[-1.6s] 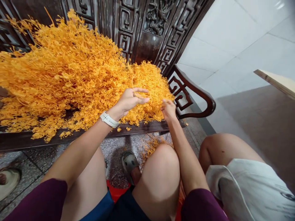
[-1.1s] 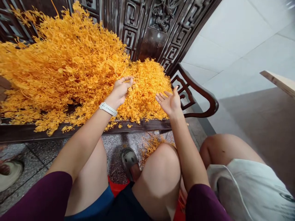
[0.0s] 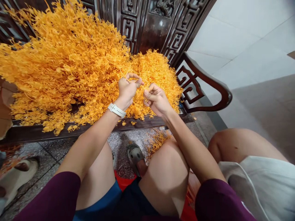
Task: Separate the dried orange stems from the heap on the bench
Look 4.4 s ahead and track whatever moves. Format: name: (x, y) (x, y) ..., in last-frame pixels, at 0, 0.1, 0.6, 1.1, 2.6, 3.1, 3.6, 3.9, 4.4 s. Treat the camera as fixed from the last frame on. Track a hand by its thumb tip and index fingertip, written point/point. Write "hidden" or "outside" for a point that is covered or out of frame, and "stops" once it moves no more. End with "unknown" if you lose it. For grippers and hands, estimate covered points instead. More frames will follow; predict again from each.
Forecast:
dried orange stem: (137, 83) (138, 84) (117, 75) (138, 79) (128, 78) (125, 81) (124, 74) (143, 85) (131, 74)
left hand: (142, 80)/(137, 78) (143, 80)/(139, 78) (129, 68)/(126, 71) (149, 74)/(143, 79) (137, 68)/(134, 73) (136, 76)/(133, 77) (136, 66)/(132, 71) (154, 84)/(147, 85) (142, 68)/(137, 75)
right hand: (141, 92)/(149, 94) (141, 92)/(149, 95) (131, 117)/(134, 117) (167, 82)/(167, 86) (164, 78)/(161, 77) (131, 128)/(138, 130) (158, 80)/(152, 85) (154, 84)/(153, 91) (149, 116)/(151, 118)

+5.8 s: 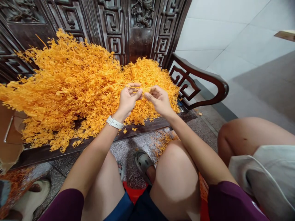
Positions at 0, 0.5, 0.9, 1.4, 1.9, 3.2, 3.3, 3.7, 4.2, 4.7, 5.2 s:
dried orange stem: (136, 90) (137, 89) (142, 91) (145, 93) (141, 92) (122, 84) (124, 85) (136, 91) stops
left hand: (145, 89)/(139, 86) (143, 86)/(137, 86) (152, 95)/(141, 89) (155, 100)/(146, 92) (149, 95)/(141, 90) (128, 83)/(120, 77) (130, 84)/(121, 77) (141, 89)/(133, 79) (144, 90)/(136, 86) (147, 91)/(141, 87) (147, 92)/(140, 88)
right hand: (143, 93)/(149, 93) (148, 88)/(153, 92) (150, 87)/(150, 91) (153, 87)/(153, 96) (150, 85)/(151, 94) (164, 82)/(163, 83) (160, 85)/(159, 85) (139, 91)/(138, 96) (142, 94)/(148, 92) (145, 89)/(144, 93) (147, 86)/(148, 97)

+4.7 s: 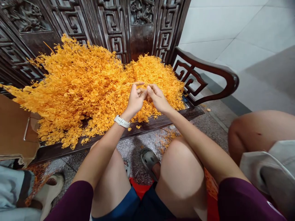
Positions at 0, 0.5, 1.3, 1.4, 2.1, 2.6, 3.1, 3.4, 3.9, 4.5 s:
dried orange stem: (142, 89) (140, 89) (151, 97) (152, 97) (124, 86) (137, 88) (115, 82) (128, 86) (124, 84) hidden
left hand: (149, 89)/(143, 84) (150, 89)/(142, 85) (148, 99)/(143, 89) (148, 98)/(142, 89) (127, 76)/(123, 76) (141, 83)/(131, 79) (123, 82)/(116, 78) (133, 85)/(128, 77) (134, 84)/(128, 82) (154, 106)/(149, 110)
right hand: (147, 86)/(146, 90) (149, 83)/(150, 94) (158, 73)/(153, 86) (161, 71)/(157, 87) (156, 80)/(156, 87) (140, 94)/(143, 90) (124, 142)/(127, 142) (139, 92)/(141, 85) (141, 168)/(144, 168) (154, 91)/(157, 88)

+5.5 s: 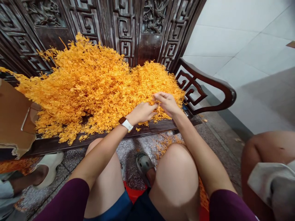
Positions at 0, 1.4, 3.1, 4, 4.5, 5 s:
dried orange sprig: (156, 106) (129, 104) (183, 121) (159, 112) (143, 112) (135, 104)
left hand: (157, 113)/(157, 109) (131, 108)/(131, 103) (176, 115)/(176, 129) (155, 101)/(153, 103) (143, 101)/(138, 101) (133, 96)/(131, 97)

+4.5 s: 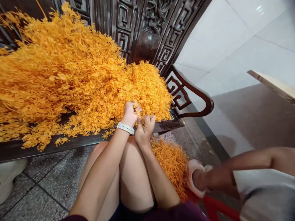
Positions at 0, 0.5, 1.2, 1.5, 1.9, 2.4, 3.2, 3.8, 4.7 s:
dried orange sprig: (139, 114) (129, 104) (131, 108) (125, 102) (124, 102) (127, 104) (143, 107) (146, 114) (150, 112)
left hand: (138, 102)/(134, 102) (129, 96)/(126, 96) (129, 96)/(127, 97) (127, 97)/(123, 98) (123, 97)/(123, 96) (126, 97)/(124, 98) (142, 98)/(140, 100) (155, 104)/(148, 108) (155, 111)/(150, 101)
right hand: (140, 117)/(141, 125) (122, 162)/(128, 161) (135, 115)/(133, 115) (122, 158)/(122, 164) (157, 117)/(138, 124) (126, 132)/(129, 141) (139, 111)/(148, 104) (146, 124)/(140, 125) (157, 112)/(157, 111)

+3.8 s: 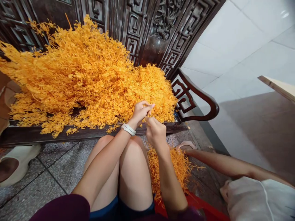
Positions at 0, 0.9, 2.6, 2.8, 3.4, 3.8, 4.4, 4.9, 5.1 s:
dried orange sprig: (148, 113) (152, 111) hidden (148, 105) (157, 111) (155, 113) (156, 119) (143, 103) (145, 103)
left hand: (157, 104)/(151, 108) (157, 111)/(153, 102) unknown
right hand: (148, 122)/(143, 123) (159, 111)/(160, 111) (185, 117)/(174, 112) (175, 113)/(178, 104) (162, 110)/(163, 107) (158, 116)/(157, 122) (155, 125)/(155, 137) (116, 189)/(120, 191) (136, 206)/(134, 207)

